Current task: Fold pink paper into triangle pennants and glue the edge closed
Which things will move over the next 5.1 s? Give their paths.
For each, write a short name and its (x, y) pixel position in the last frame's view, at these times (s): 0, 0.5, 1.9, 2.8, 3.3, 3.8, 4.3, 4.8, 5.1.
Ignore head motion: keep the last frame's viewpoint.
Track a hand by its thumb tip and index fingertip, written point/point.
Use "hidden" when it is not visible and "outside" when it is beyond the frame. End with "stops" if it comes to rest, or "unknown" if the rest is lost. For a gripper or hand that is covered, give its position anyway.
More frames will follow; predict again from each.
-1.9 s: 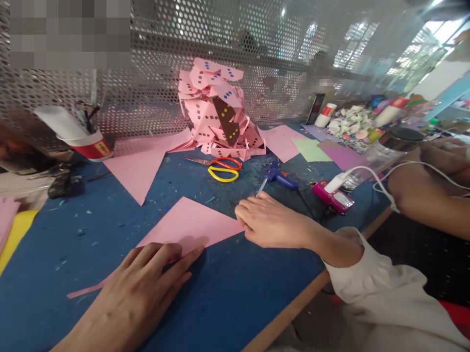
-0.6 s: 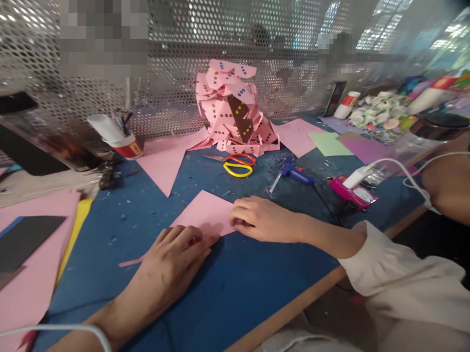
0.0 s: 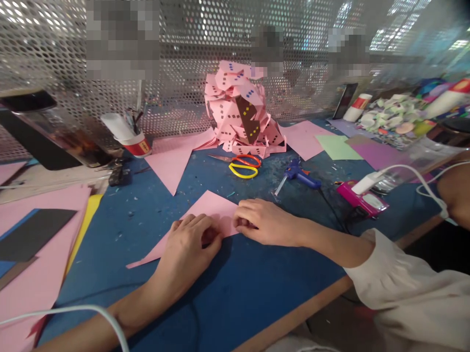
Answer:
left hand: (216, 233)/(214, 239) (214, 234)/(215, 237) (210, 237)/(212, 240) (205, 239)/(205, 243) (199, 241)/(200, 245) (188, 244)/(190, 250) (179, 248)/(180, 251) (176, 249)/(176, 253) (174, 250)/(174, 253)

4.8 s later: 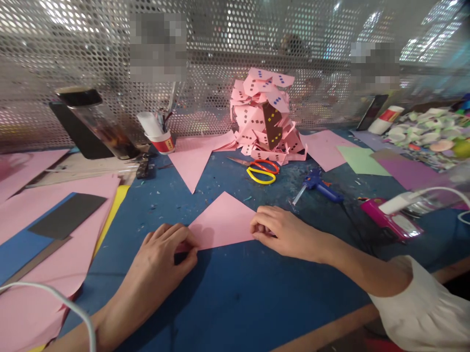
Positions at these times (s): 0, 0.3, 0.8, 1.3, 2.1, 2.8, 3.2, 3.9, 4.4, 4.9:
left hand: (193, 247)/(192, 250) (191, 247)/(190, 250) (189, 247)/(188, 250) (188, 247)/(183, 253) (187, 247)/(181, 251) (184, 247)/(177, 252) (183, 248)/(174, 254) (181, 247)/(173, 253) (178, 248)/(172, 252) (168, 250)/(168, 251)

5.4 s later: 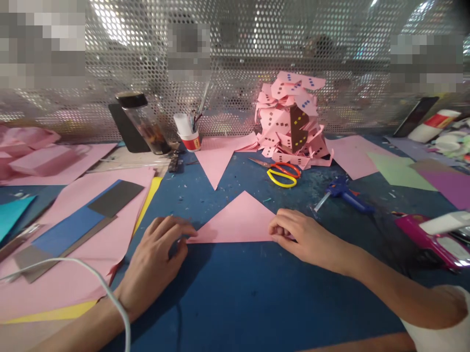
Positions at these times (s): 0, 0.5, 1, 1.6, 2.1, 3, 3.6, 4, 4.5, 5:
left hand: (186, 238)/(196, 236) (199, 252)/(214, 247) (204, 258)/(221, 247) (206, 262)/(229, 248) (207, 258)/(227, 247) (198, 260)/(216, 245) (190, 259)/(206, 248) (182, 255)/(196, 246) (187, 248)/(194, 244) (197, 251)/(201, 241)
right hand: (277, 233)/(275, 237) (277, 233)/(276, 237) (277, 233)/(275, 236) (250, 247)/(242, 246) (256, 243)/(251, 245) (259, 244)/(252, 247) (259, 244)/(252, 247) (259, 244)/(252, 247) (264, 241)/(263, 245) (270, 239)/(267, 244)

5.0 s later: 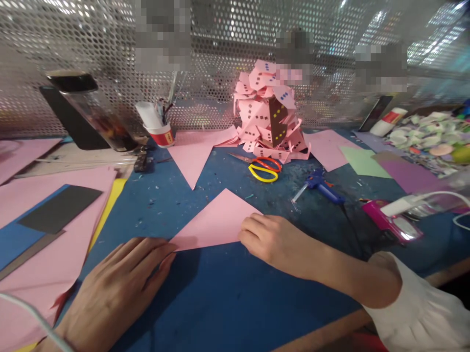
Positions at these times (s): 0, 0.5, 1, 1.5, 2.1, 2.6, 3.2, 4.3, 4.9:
left hand: (172, 263)/(178, 250) (183, 259)/(191, 248) (188, 254)/(195, 247) (192, 256)/(197, 250) (193, 251)/(194, 248) (194, 246)/(190, 247) (195, 247)/(190, 246) (194, 250)/(186, 245) (191, 251)/(183, 247)
right hand: (253, 238)/(250, 244) (251, 238)/(249, 243) (246, 238)/(245, 243) (239, 239)/(244, 242) (238, 241)/(242, 241) (251, 235)/(255, 238) (261, 231)/(266, 235) (266, 227)/(278, 230) (271, 224)/(280, 228)

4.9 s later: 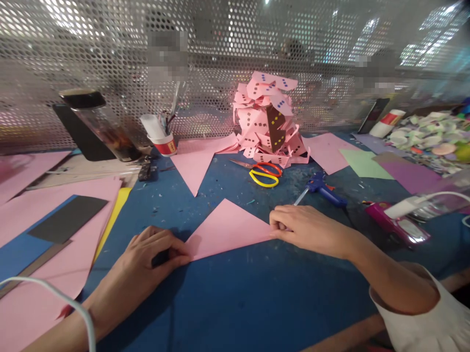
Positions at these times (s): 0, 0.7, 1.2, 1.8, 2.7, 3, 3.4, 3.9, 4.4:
left hand: (193, 259)/(186, 255) (185, 264)/(192, 253) (183, 272)/(198, 260) (218, 252)/(212, 256) (214, 255)/(234, 250) (216, 261)/(234, 252) (226, 263)/(239, 248) (230, 270)/(241, 246) (232, 270)/(244, 248)
right hand: (273, 230)/(282, 234) (286, 228)/(286, 230) (258, 235)/(257, 238) (247, 240)/(250, 244) (254, 238)/(254, 240) (253, 241)/(257, 244) (256, 242)/(257, 244) (258, 240)/(259, 244) (258, 237)/(257, 240)

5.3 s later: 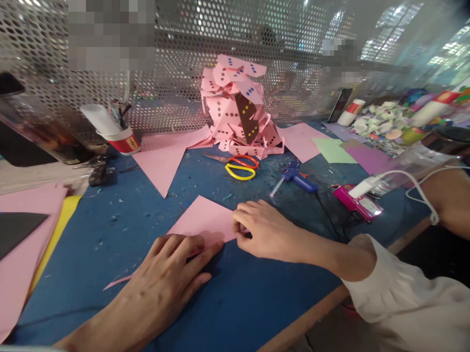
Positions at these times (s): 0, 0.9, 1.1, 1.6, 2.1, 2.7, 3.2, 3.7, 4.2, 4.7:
left hand: (209, 272)/(221, 246) (210, 271)/(221, 243) (209, 272)/(222, 244) (209, 271)/(222, 243) (209, 257)/(222, 247) (214, 248)/(223, 249) (212, 249)/(219, 251) (206, 254)/(216, 253) (195, 259)/(208, 256) (190, 263)/(204, 258)
right hand: (241, 232)/(240, 233) (260, 221)/(260, 225) (265, 220)/(265, 224) (267, 212)/(267, 215) (236, 232)/(236, 235) stops

